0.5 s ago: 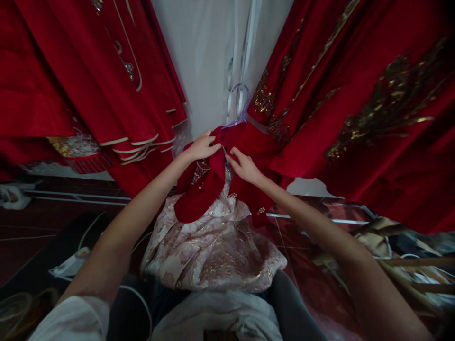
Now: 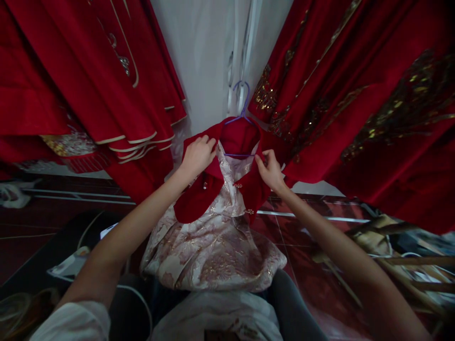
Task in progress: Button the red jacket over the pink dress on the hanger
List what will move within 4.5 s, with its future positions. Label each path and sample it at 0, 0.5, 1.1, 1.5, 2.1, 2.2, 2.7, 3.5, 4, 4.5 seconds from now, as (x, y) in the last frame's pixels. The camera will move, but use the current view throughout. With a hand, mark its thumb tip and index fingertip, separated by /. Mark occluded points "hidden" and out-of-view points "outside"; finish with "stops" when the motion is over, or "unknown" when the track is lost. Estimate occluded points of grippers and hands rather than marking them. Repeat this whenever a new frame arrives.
left hand: (215, 152)/(215, 148) (231, 164)/(230, 156) (229, 169)/(232, 162) (234, 166)/(234, 165) (236, 166)/(236, 167) (237, 165)/(236, 166) (231, 163)/(237, 164) (209, 168)/(205, 164) (206, 174)/(204, 169) (206, 175)/(206, 169)
right hand: (256, 156)/(261, 158) (238, 159)/(245, 158) (238, 160)/(240, 157) (238, 161)/(236, 154) (237, 163)/(235, 153) (238, 164)/(236, 151) (251, 185)/(249, 167) (211, 171)/(218, 162) (210, 171)/(211, 168) (214, 173)/(215, 169)

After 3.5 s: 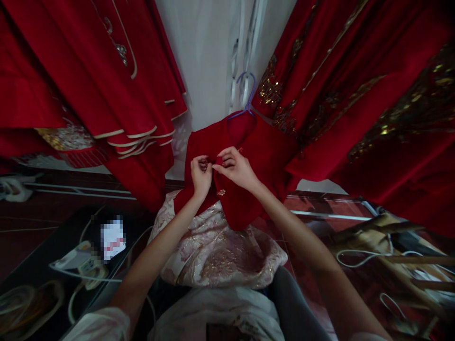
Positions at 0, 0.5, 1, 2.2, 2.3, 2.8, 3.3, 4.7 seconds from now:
left hand: (211, 165)/(207, 160) (207, 171)/(206, 166) (208, 172)/(208, 166) (211, 189)/(211, 182) (211, 195)/(213, 190) (211, 195)/(212, 192) (209, 195)/(208, 191) (210, 197)/(209, 194)
right hand: (214, 167)/(221, 158) (212, 168)/(213, 165) (216, 170)/(217, 166) (222, 185)/(220, 183) (224, 197)/(224, 193) (222, 197)/(222, 194) (212, 191)/(210, 189) (219, 197)/(218, 194)

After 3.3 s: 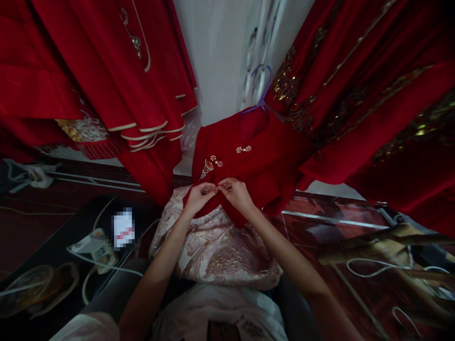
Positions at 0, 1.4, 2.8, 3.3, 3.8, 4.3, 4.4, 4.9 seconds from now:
red jacket with gold clasps: (243, 167) (243, 167) (242, 166) (248, 168) (249, 169) (254, 141) (257, 137) (262, 138)
left hand: (217, 192)/(216, 188) (218, 194)/(217, 192) (231, 157)/(238, 153) (251, 153)/(249, 152) (251, 153)/(251, 151) (232, 134)/(230, 132) (233, 132)/(231, 126) (225, 131)/(218, 133)
right hand: (221, 188)/(218, 186) (227, 195)/(226, 192) (237, 194)/(241, 194) (244, 207)/(244, 203) (244, 143)/(247, 130) (268, 136)/(284, 134) (277, 132)/(291, 134) (291, 128)/(300, 142)

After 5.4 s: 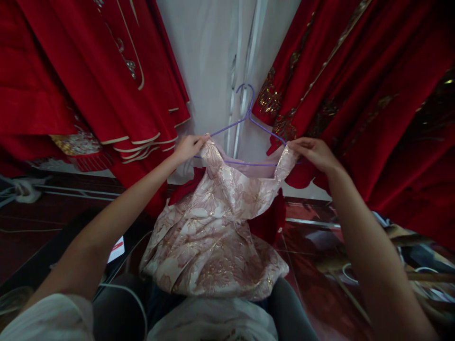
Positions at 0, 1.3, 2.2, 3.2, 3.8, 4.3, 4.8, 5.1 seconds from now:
red jacket with gold clasps: (267, 220) (267, 220) (267, 220) (189, 186) (187, 182) (181, 172) (187, 158) (196, 161)
left hand: (207, 137)/(200, 150) (236, 180)/(233, 182) (194, 161)/(197, 168) (205, 171)/(200, 171) (192, 168)/(192, 163) (189, 145)/(190, 148) (205, 113)/(192, 126) unknown
right hand: (289, 145)/(289, 145) (312, 157)/(313, 159) (284, 137)/(284, 137) (284, 135)/(284, 137) (284, 135)/(286, 137) (284, 135)/(287, 137) (290, 133)/(291, 133) (287, 134)/(289, 134)

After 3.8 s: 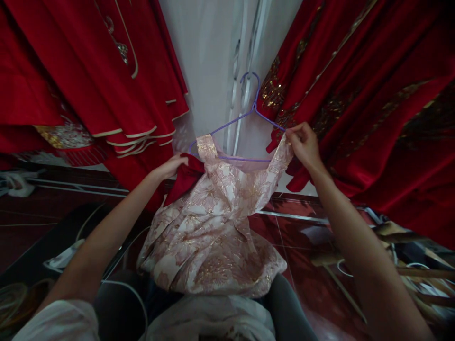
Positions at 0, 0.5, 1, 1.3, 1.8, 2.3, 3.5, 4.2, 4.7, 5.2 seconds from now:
red jacket with gold clasps: (185, 178) (179, 168) (185, 154) (195, 157) (208, 162) (182, 149) (191, 147) (203, 149) (196, 161) (198, 164)
left hand: (190, 164)/(191, 159) (187, 139)/(188, 143) (204, 105)/(190, 118) unknown
right hand: (287, 131)/(289, 133) (288, 131)/(290, 133) (295, 129)/(296, 129) (292, 129)/(293, 130) (288, 128)/(290, 131) (293, 119)/(297, 129) (298, 116)/(301, 127) (291, 122)/(292, 131) (282, 128)/(290, 135) (250, 148)/(249, 149)

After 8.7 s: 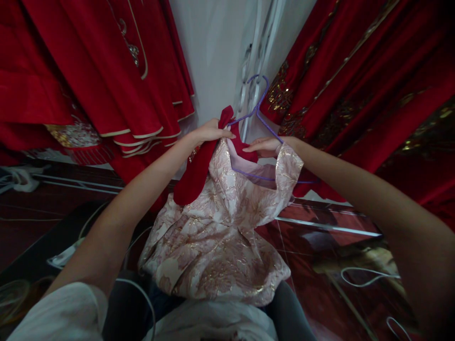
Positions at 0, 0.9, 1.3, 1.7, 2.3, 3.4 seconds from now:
red jacket with gold clasps: (199, 165) (252, 151) (264, 154) (260, 157) (248, 147) (244, 174)
left hand: (234, 138)/(229, 135) (230, 139)/(221, 137) (231, 139)/(224, 139) (225, 124)/(221, 132) (185, 125)/(189, 125) (236, 175)/(239, 167)
right hand: (242, 155)/(246, 153) (310, 148)/(307, 145) (341, 152)/(350, 143) (311, 144)/(309, 140) (251, 158)/(253, 150) (248, 172)/(255, 158)

